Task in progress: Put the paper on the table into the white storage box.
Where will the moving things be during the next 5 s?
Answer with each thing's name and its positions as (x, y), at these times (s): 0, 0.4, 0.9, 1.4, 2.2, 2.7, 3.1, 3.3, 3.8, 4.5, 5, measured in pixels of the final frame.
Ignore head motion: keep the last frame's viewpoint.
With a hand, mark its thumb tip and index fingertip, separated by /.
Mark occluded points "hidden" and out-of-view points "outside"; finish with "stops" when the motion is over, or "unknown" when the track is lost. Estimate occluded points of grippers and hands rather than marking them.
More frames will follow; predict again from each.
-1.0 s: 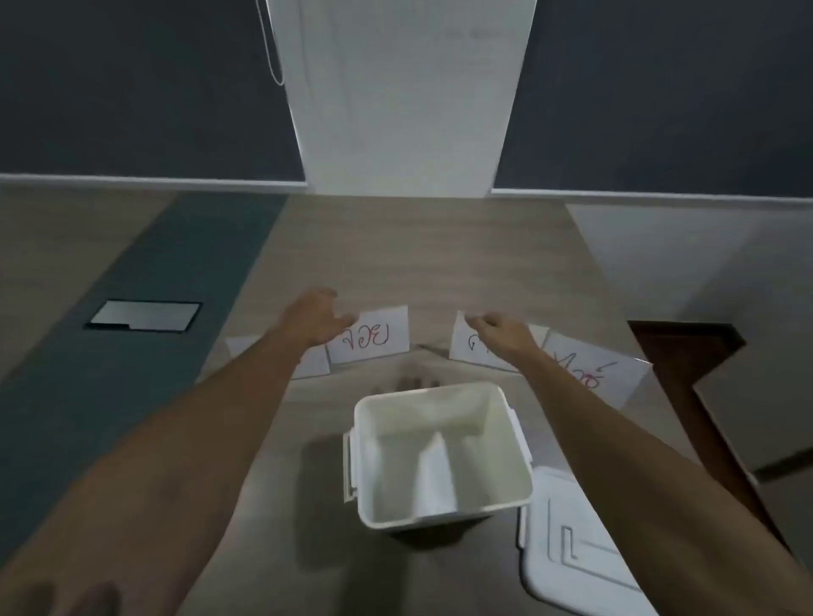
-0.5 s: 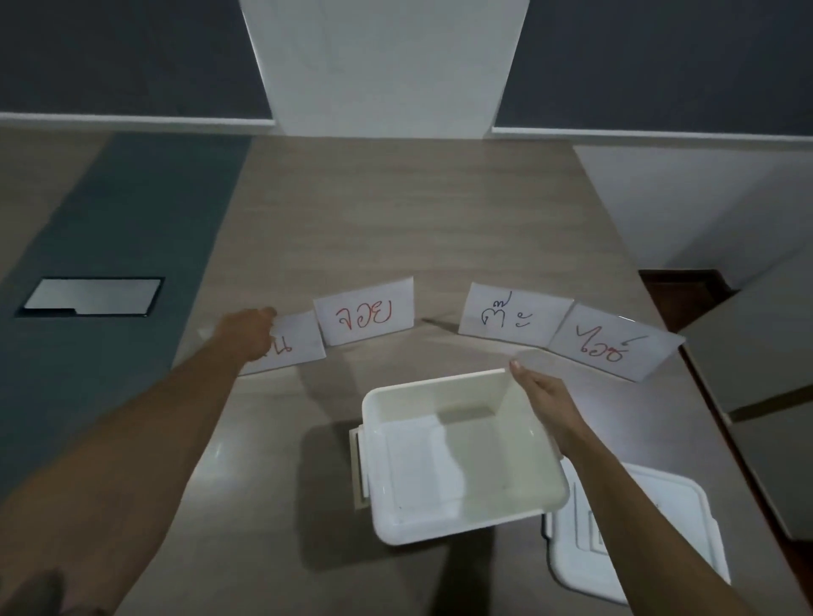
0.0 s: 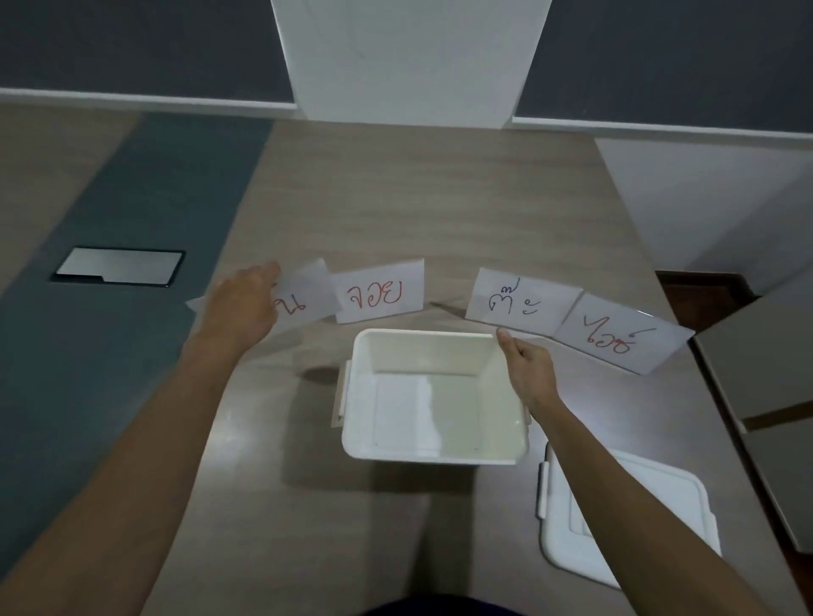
white paper card with red lettering ending in น: (267, 305) (449, 370) hidden hidden hidden hidden hidden hidden hidden hidden hidden
white paper card with red จอย lettering: (377, 292) (377, 292) (377, 292) (384, 290) (455, 448) (440, 440) (440, 440) hidden hidden hidden hidden
white paper card with dark blue lettering: (521, 302) (521, 302) (521, 302) (521, 302) (521, 302) (518, 305) (440, 321) (436, 417) (451, 418) hidden hidden
white paper card with red ไอซ์ lettering: (620, 334) (620, 334) (620, 334) (620, 334) (620, 334) (620, 334) (620, 334) (620, 334) (620, 334) (458, 389) (475, 418)
white plastic storage box: (434, 396) (433, 401) (434, 399) (432, 404) (431, 397) (436, 396) (445, 394) (449, 378) (459, 374) (467, 375) (474, 378)
left hand: (259, 299)/(270, 287) (426, 364)/(447, 350) (469, 390)/(443, 407) (375, 279)/(376, 269) (456, 433)/(421, 452) (361, 370)/(354, 340) (363, 357)/(360, 334) (366, 356)/(365, 330) (386, 343)/(386, 319) (394, 339)/(393, 317) (458, 332)/(441, 312)
right hand: (502, 328)/(501, 364) (503, 329)/(498, 362) (499, 329)/(512, 367) (500, 330)/(518, 363) (501, 329)/(513, 368) (525, 292)/(518, 281) (473, 301)/(464, 287) (434, 399)/(435, 407) (611, 325)/(628, 290) (466, 368)/(458, 372) (618, 388)/(618, 383)

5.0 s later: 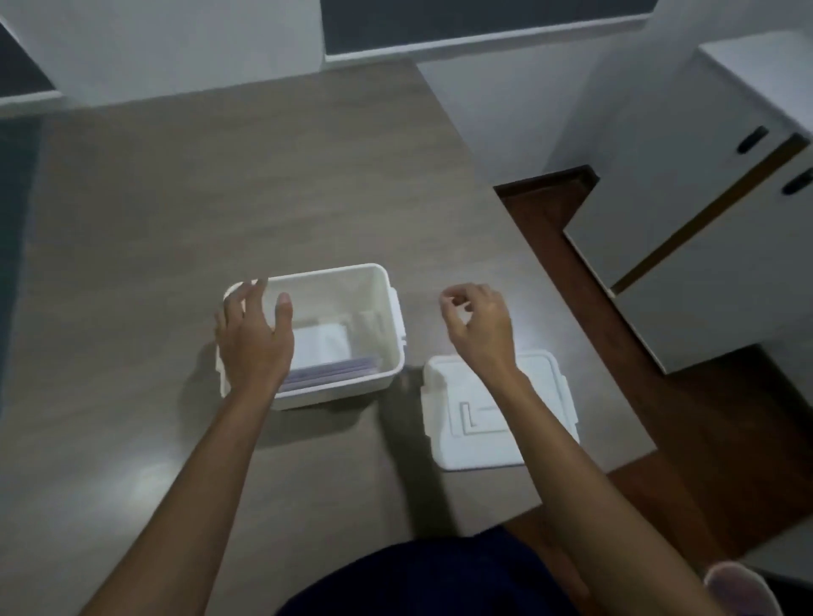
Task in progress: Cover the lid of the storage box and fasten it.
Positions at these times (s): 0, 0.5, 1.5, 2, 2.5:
white plastic storage box: (315, 335) (315, 335) (324, 372) (314, 362) (302, 322)
white box lid with handle: (498, 409) (518, 413) (317, 334) (308, 322) (293, 284)
left hand: (278, 298)/(260, 283) (496, 383)/(459, 356) (265, 337)/(222, 335) (249, 328)/(217, 339) (232, 292)/(209, 303)
right hand: (442, 301)/(446, 296) (538, 405)/(594, 397) (358, 310)/(402, 299) (347, 291)/(395, 297) (333, 254)/(370, 252)

